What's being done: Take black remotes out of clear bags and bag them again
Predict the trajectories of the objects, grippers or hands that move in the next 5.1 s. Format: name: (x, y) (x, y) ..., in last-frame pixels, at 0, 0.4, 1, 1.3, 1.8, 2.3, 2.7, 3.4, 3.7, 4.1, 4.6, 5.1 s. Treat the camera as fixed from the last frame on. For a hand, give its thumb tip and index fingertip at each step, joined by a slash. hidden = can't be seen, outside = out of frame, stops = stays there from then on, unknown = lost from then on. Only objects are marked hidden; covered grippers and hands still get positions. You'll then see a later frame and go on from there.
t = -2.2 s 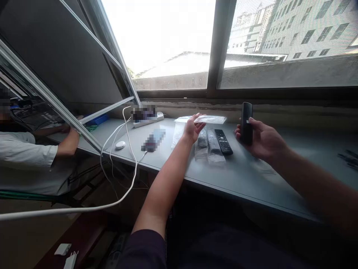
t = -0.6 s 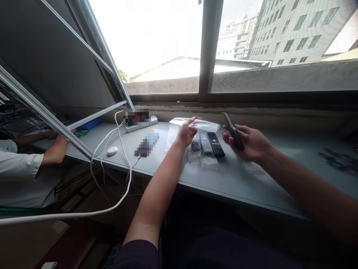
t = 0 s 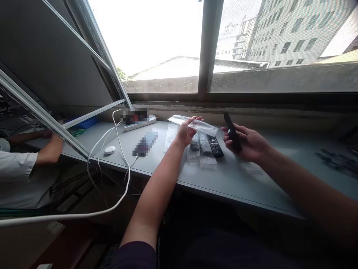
black remote control: (232, 132) (233, 130) (230, 131) (231, 132) (228, 129) (230, 129) (222, 131) (219, 138) (217, 134) (211, 128) (205, 126) (211, 124)
clear plastic bag: (195, 124) (193, 123) (191, 122) (192, 122) (192, 122) (191, 122) (183, 119) (188, 119) (191, 119) (189, 118) (192, 121) (201, 118)
left hand: (196, 117)/(196, 115) (192, 116)/(192, 114) (191, 115)/(191, 114) (190, 116)/(190, 115) (189, 114)/(190, 114) (188, 114)/(189, 113) (174, 113)/(176, 112) (186, 110)/(189, 109) (206, 117)/(204, 112) (200, 114)/(199, 112) stops
right hand: (232, 126)/(226, 125) (233, 126)/(223, 123) (234, 128)/(226, 125) (230, 127)/(224, 126) (224, 134)/(226, 125) (221, 133)/(222, 127) (222, 130)/(219, 127) (218, 136)/(216, 130) (220, 132)/(219, 128) (221, 131)/(220, 131) (220, 133)/(222, 133) (223, 132)/(225, 132)

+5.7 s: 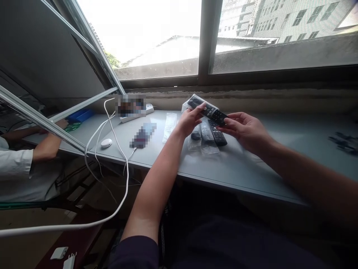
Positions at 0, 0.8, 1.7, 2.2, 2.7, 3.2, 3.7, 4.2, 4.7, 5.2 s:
black remote control: (209, 111) (207, 111) (205, 112) (196, 110) (196, 110) (198, 111) (196, 110) (193, 105) (196, 102) (186, 102)
clear plastic bag: (201, 107) (200, 105) (197, 106) (188, 106) (188, 106) (189, 107) (188, 105) (193, 105) (198, 103) (189, 103)
left hand: (205, 102)/(201, 103) (208, 106)/(204, 107) (200, 99)/(198, 100) (186, 98)/(186, 98) (187, 97)/(189, 99) (189, 97)/(190, 99) (188, 97)/(191, 99) (207, 106)/(206, 107) (216, 112)/(214, 109) (205, 108)/(204, 106)
right hand: (223, 118)/(228, 118) (224, 118)/(229, 118) (221, 121)/(226, 120) (221, 119)/(220, 120) (221, 119)/(220, 120) (221, 120)/(219, 121) (221, 119)/(220, 121) (223, 122)/(215, 120) (223, 125)/(213, 122) (226, 117)/(218, 123)

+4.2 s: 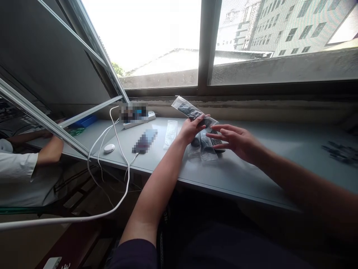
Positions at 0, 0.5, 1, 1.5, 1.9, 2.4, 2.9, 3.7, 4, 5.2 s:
black remote control: (194, 114) (196, 111) (186, 111) (185, 113) (189, 106) (210, 97) (236, 139) (235, 112) (225, 129) (228, 139)
clear plastic bag: (194, 114) (197, 112) (189, 112) (186, 114) (191, 109) (210, 99) (234, 138) (233, 115) (225, 130) (229, 146)
left hand: (206, 114)/(205, 115) (214, 120)/(213, 118) (204, 116)/(203, 114) (202, 115)/(201, 116) (208, 116)/(204, 116) (218, 125)/(216, 118) (218, 130)/(224, 121) (228, 140)/(217, 144) (214, 118)/(213, 131) (211, 135)/(213, 132)
right hand: (221, 130)/(214, 128) (220, 133)/(212, 130) (223, 126)/(217, 131) (224, 126)/(219, 132) (226, 124)/(221, 128) (221, 128)/(221, 121) (220, 135)/(218, 123) (227, 121)/(225, 123) (224, 131)/(230, 115) (219, 139)/(222, 132)

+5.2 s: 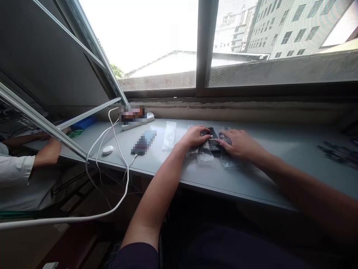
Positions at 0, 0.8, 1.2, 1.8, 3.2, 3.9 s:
clear plastic bag: (169, 135) (169, 135) (170, 134) (183, 108) (189, 107) (194, 119)
left hand: (210, 136)/(211, 133) (189, 125)/(184, 124) (186, 132)/(183, 132) (186, 119)/(177, 107) (195, 113)/(196, 109) (210, 121)/(210, 123)
right hand: (218, 140)/(220, 133) (215, 141)/(217, 133) (215, 141)/(218, 134) (219, 136)/(219, 134) (207, 126)/(210, 129) (215, 132)/(205, 128)

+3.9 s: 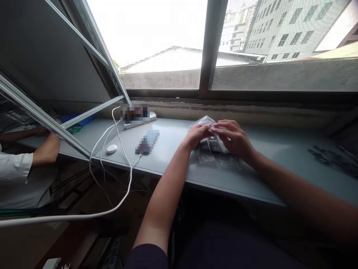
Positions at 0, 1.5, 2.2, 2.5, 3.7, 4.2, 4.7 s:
clear plastic bag: (205, 125) (200, 123) (198, 125) (198, 127) (198, 124) (191, 122) (190, 122)
left hand: (213, 124)/(213, 125) (198, 117)/(203, 117) (190, 117)/(198, 116) (178, 117)/(187, 114) (201, 119)/(202, 117) (189, 118)/(189, 117) (190, 119)/(190, 116)
right hand: (218, 134)/(209, 131) (211, 143)/(205, 129) (209, 147)/(204, 139) (212, 145)/(205, 140) (211, 143)/(207, 132) (213, 143)/(211, 135) (211, 145)/(207, 140)

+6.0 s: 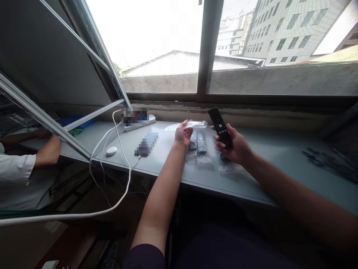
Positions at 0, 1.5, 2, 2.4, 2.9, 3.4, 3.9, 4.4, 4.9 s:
black remote control: (220, 128) (223, 135) (221, 138) (218, 135) (224, 129) (213, 131) (212, 131) (209, 133) (203, 129)
clear plastic bag: (187, 126) (188, 125) (188, 125) (188, 125) (186, 125) (185, 125) (178, 123) (189, 120) (186, 120)
left hand: (186, 122)/(187, 119) (187, 121)/(187, 119) (188, 121)/(187, 120) (188, 121)/(186, 120) (186, 121)/(185, 118) (185, 120)/(185, 118) (177, 119)/(176, 115) (202, 121)/(203, 121) (198, 118)/(199, 119)
right hand: (225, 124)/(215, 130) (220, 136)/(218, 128) (215, 137)/(213, 132) (211, 140)/(211, 137) (221, 128)/(221, 131) (211, 140)/(210, 133) (214, 134)/(212, 126) (212, 136)/(215, 124) (214, 134)/(216, 135)

